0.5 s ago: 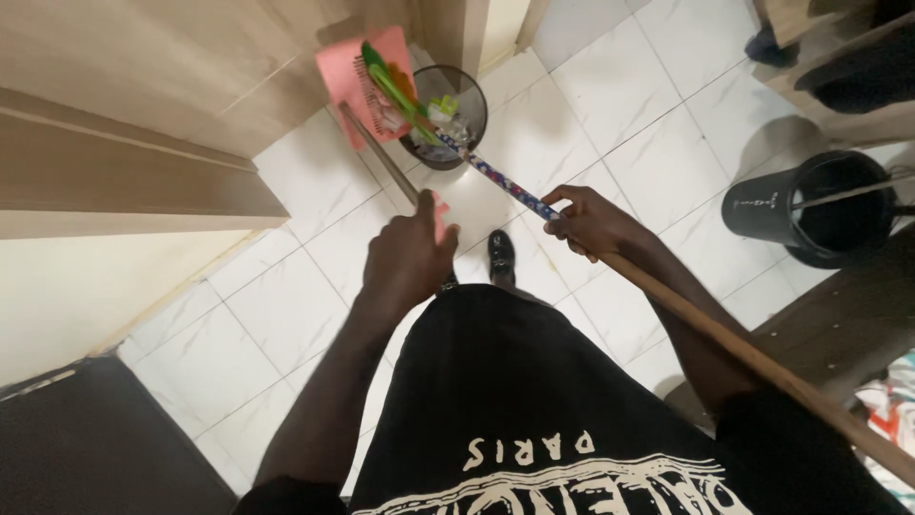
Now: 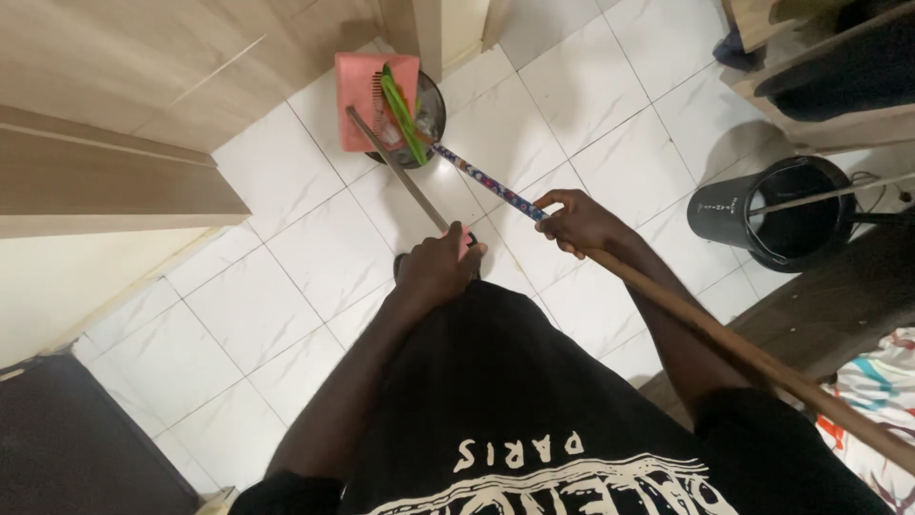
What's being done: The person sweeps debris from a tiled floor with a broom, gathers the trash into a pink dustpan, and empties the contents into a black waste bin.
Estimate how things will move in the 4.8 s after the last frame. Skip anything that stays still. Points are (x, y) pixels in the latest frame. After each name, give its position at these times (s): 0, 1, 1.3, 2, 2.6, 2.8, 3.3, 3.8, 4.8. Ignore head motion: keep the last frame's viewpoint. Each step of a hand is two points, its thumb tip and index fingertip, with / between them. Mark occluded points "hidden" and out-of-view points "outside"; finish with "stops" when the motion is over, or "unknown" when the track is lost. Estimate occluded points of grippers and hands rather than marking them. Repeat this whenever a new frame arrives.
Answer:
pink long-handled dustpan: (369, 106) (351, 84) (346, 84) (326, 83) (330, 56) (321, 68) (317, 101) (329, 120) (370, 200)
green broom with wooden and patterned handle: (493, 186) (505, 168) (502, 167) (502, 169) (479, 144) (460, 131) (428, 118) (406, 85) (381, 125)
left hand: (485, 246)/(462, 226) (456, 297)/(448, 301) (472, 282)/(468, 296) (478, 280)/(477, 291) (453, 258)/(459, 252) (437, 241)/(445, 240) (374, 166)/(388, 171) (303, 61)/(261, 40) (324, 14)/outside
right hand: (538, 225)/(536, 218) (555, 209)/(554, 200) (558, 210)/(556, 198) (555, 214)/(553, 197) (532, 140)/(520, 156) (500, 124)/(493, 132) (445, 96)/(437, 100) (378, 20)/(402, 47) outside

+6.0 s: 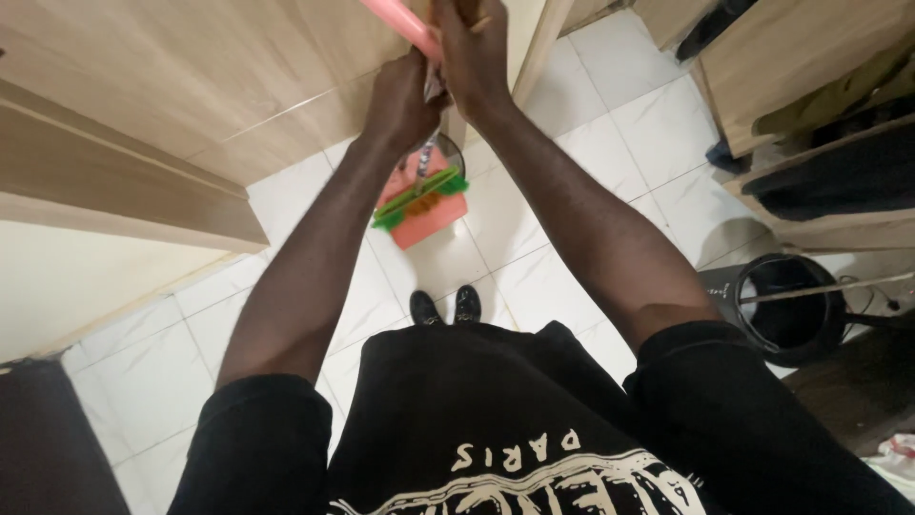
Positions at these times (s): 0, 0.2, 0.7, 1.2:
pink long-handled dustpan: (419, 205) (424, 190) (421, 153) (410, 112)
green broom with wooden and patterned handle: (426, 152) (427, 142) (419, 92) (418, 49)
left hand: (448, 95)/(433, 51) (438, 91)/(434, 54) (424, 38)/(425, 11) outside
right hand: outside/(436, 34) (423, 33)/(421, 25) (407, 6)/(404, 6) outside

